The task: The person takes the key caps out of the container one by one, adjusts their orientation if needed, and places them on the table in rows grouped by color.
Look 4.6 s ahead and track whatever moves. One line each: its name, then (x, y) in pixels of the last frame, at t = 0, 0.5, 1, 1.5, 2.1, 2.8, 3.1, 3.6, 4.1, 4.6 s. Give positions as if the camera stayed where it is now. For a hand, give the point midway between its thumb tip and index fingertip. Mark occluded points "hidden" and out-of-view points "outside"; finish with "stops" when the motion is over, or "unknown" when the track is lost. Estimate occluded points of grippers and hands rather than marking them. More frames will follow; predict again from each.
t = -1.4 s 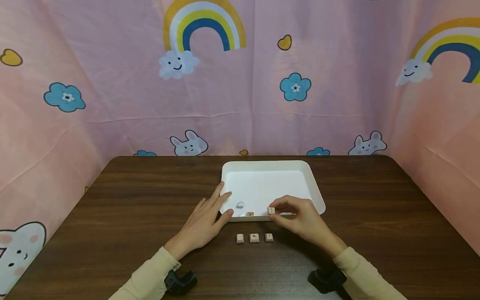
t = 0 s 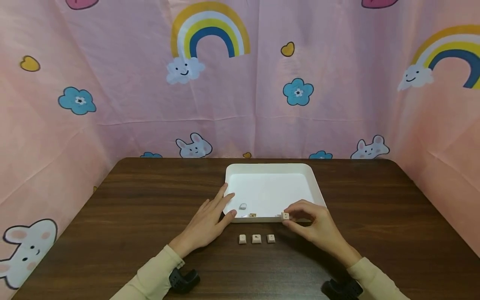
beige key cap: (286, 216) (288, 233) (285, 237) stops
right hand: (276, 219) (279, 235) (276, 238) (275, 240) (276, 240) (276, 239) (276, 239) (269, 221) (250, 208) (242, 214)

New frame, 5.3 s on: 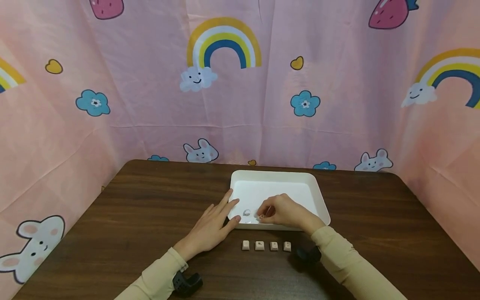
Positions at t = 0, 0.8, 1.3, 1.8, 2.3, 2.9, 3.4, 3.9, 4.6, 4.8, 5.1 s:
beige key cap: (259, 217) (271, 209) (288, 214) (298, 219) (301, 223) (306, 230) (304, 244) (302, 247) stops
right hand: (251, 219) (262, 211) (279, 216) (287, 221) (291, 224) (296, 233) (294, 245) (292, 247) (291, 249) (291, 249) (292, 244)

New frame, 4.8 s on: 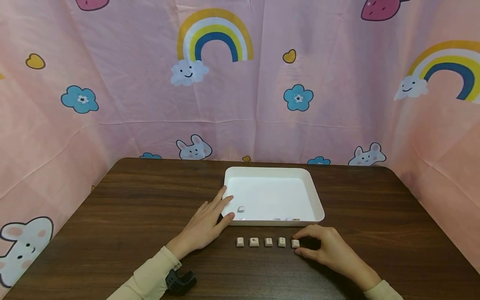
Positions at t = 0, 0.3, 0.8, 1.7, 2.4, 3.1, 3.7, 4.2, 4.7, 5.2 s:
white key cap: (287, 219) (287, 219) (287, 219) (287, 219) (286, 218) (286, 212) (289, 207) (287, 205) (282, 210) (273, 215)
right hand: (285, 244) (286, 240) (288, 223) (280, 213) (278, 217) (277, 212) (279, 207) (279, 207) (274, 211) (265, 218)

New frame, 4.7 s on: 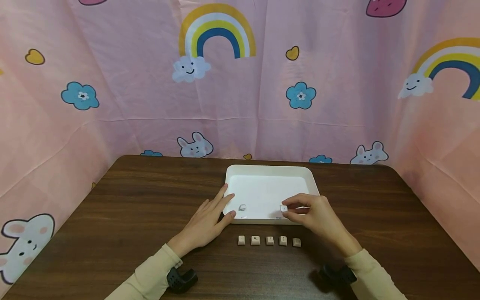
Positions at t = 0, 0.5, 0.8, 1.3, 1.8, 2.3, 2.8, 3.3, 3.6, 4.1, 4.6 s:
white key cap: (283, 208) (275, 214) (268, 220) (259, 230) (248, 244) (242, 254) stops
right hand: (275, 210) (267, 216) (260, 222) (251, 232) (240, 245) (234, 255) (232, 258) (232, 257) (235, 249) (245, 214) (238, 207)

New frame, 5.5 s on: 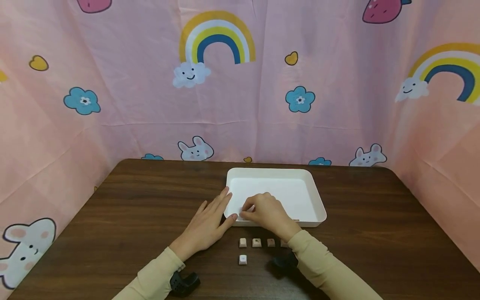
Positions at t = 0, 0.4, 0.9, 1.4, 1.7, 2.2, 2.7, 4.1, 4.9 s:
white key cap: (241, 211) (242, 210) (243, 210) (240, 214) (237, 215) (244, 213) (251, 210) (273, 204) (276, 220)
right hand: (234, 214) (235, 212) (238, 211) (233, 213) (226, 215) (227, 216) (243, 211) (263, 206) (266, 222)

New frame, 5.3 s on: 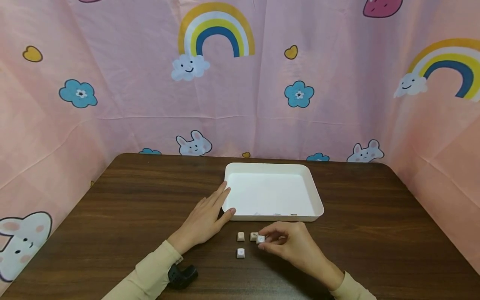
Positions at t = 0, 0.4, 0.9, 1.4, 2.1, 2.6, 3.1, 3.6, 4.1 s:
white key cap: (260, 239) (256, 249) stops
right hand: (251, 240) (246, 251) (243, 254) (244, 255) (248, 240) (253, 206) (250, 206) (246, 211) (249, 213)

